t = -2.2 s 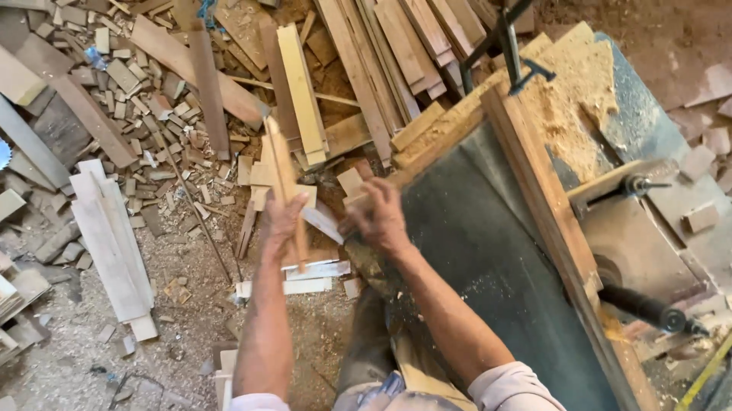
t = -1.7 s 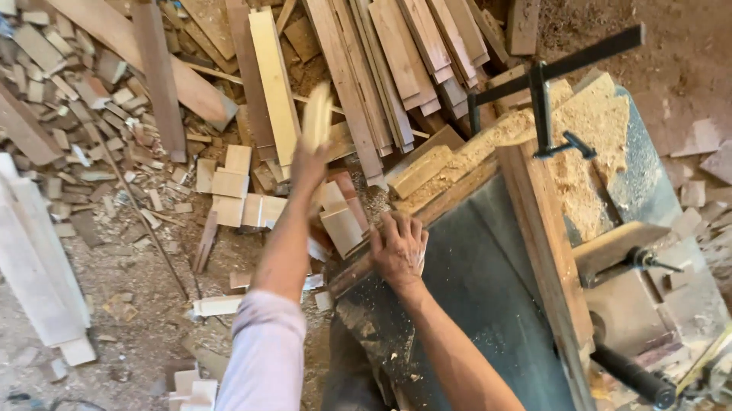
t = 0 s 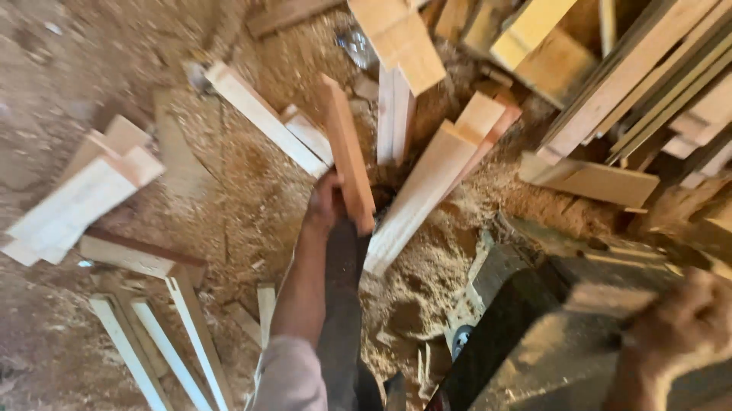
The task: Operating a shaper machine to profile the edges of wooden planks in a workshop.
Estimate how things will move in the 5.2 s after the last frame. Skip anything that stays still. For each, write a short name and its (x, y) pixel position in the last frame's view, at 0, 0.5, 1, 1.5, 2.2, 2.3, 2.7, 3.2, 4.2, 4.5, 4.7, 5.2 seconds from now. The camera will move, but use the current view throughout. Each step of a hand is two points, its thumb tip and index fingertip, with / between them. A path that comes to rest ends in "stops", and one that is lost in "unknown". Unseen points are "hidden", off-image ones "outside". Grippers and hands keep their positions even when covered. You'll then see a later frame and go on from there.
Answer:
reddish-brown wooden plank: (347, 154) (396, 296) outside outside outside outside outside outside outside outside outside outside
left hand: (342, 177)/(354, 173) outside/(461, 406) outside outside outside outside outside outside outside outside outside outside
right hand: (699, 281)/(689, 279) outside outside outside outside outside outside outside outside outside outside outside

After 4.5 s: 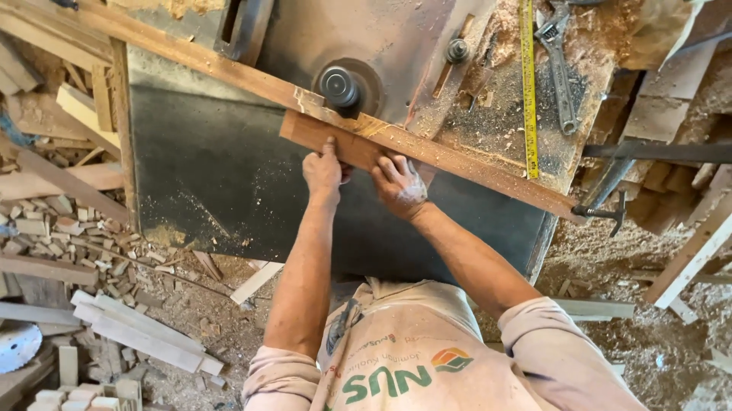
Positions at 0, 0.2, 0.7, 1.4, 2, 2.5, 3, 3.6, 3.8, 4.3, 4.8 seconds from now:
reddish-brown wooden plank: (352, 146) (340, 141) (310, 130) (276, 118) (244, 107) (192, 115) (193, 177) (260, 249) (299, 250) (427, 251) (456, 249)
left hand: (329, 137)/(336, 158) (316, 132)/(324, 153) (282, 119)/(293, 139) (248, 105)/(260, 126) (215, 94)/(230, 114) (167, 106)/(165, 125) (186, 176)/(174, 166) (254, 255)/(235, 230) (300, 256)/(278, 227) (460, 267)/(463, 248) (468, 303)/(459, 292)
right hand: (375, 171)/(377, 175) (363, 165)/(359, 163) (336, 152)/(320, 140) (298, 139)/(288, 133) (267, 130)/(256, 123) (213, 147)/(198, 135) (254, 259)/(255, 229) (330, 306)/(328, 286) (369, 311)/(361, 292) (470, 294)/(469, 251) (486, 274)/(477, 272)

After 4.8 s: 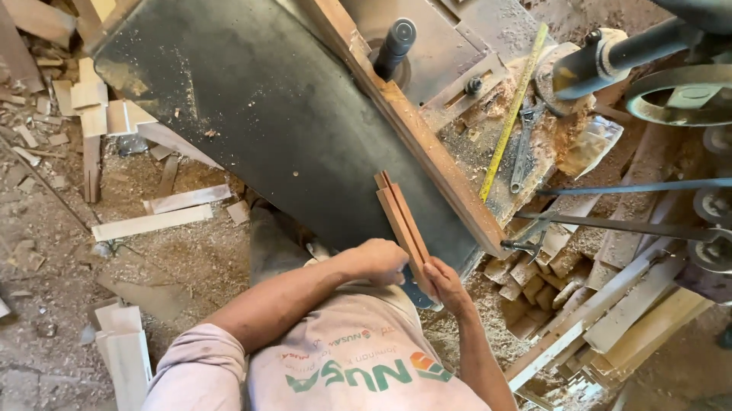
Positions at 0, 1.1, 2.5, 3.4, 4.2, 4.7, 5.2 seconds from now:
reddish-brown wooden plank: (406, 235) (402, 226) (414, 163) (394, 128) (392, 213) (402, 218) (408, 220)
left hand: (402, 279)/(395, 271) (401, 232)/(382, 240) (404, 153)/(396, 173) (384, 118)/(380, 141) (403, 222)/(385, 223) (415, 234)/(394, 242) (412, 222)/(391, 232)
right hand: (423, 265)/(414, 263) (421, 259)/(417, 246) (415, 187)/(423, 176) (393, 153)/(399, 155) (401, 249)/(422, 229) (404, 264)/(417, 240) (412, 262)/(419, 237)

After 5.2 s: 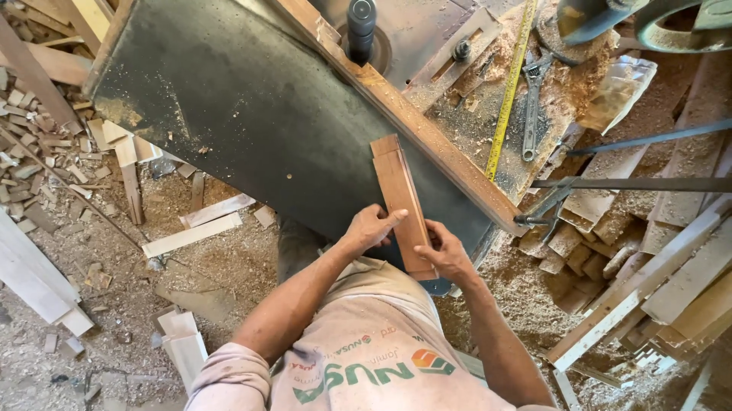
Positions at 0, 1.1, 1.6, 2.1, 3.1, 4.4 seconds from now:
reddish-brown wooden plank: (404, 208) (399, 209) (373, 199) (330, 197) (412, 186) (410, 153)
left hand: (405, 210)/(388, 222) (363, 187)/(368, 190) (341, 184)/(344, 189) (274, 209)/(272, 213) (396, 206)/(382, 217) (391, 142)/(384, 160)
right hand: (414, 250)/(421, 223) (409, 248)/(406, 219) (391, 247)/(383, 211) (351, 251)/(349, 208) (425, 218)/(433, 206) (425, 181)/(419, 170)

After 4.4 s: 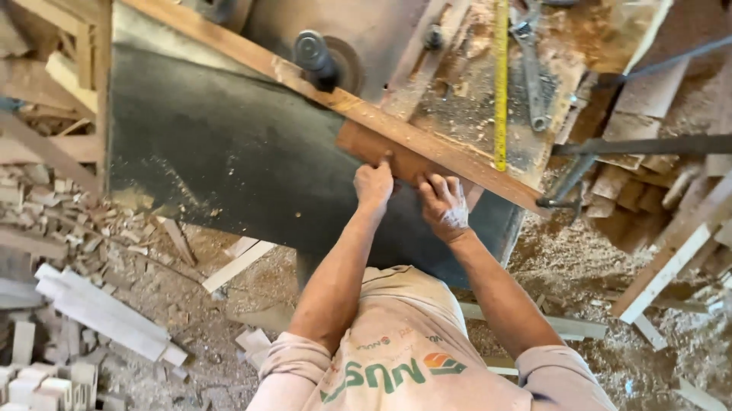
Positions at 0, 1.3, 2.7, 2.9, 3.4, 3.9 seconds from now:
reddish-brown wooden plank: (406, 162) (336, 111) (253, 66) (236, 57) (138, 30) outside
left hand: (384, 156)/(383, 172) (327, 117)/(329, 142) (243, 73)/(250, 96) (230, 66)/(237, 90) (159, 40)/(175, 63) (117, 102)/(102, 118)
right hand: (429, 189)/(418, 180) (361, 151)/(356, 141) (280, 105)/(272, 99) (266, 98)/(260, 97) (195, 73)/(182, 63) (130, 149)/(116, 129)

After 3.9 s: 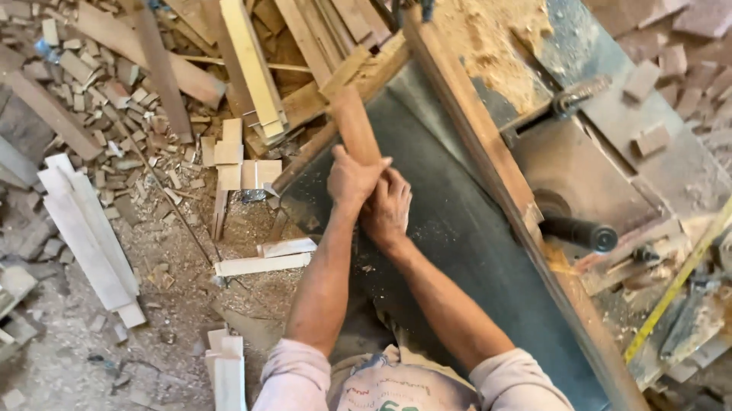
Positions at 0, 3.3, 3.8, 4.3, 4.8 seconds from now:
reddish-brown wooden plank: (359, 139) hidden (167, 58) hidden hidden
pale pinkish wooden plank: (287, 247) (266, 235) (188, 233) (305, 295) (450, 334)
left hand: (385, 159)/(347, 152) (269, 236)/(283, 234) (219, 265)/(229, 247) (219, 302)/(228, 270) (357, 325)/(359, 326)

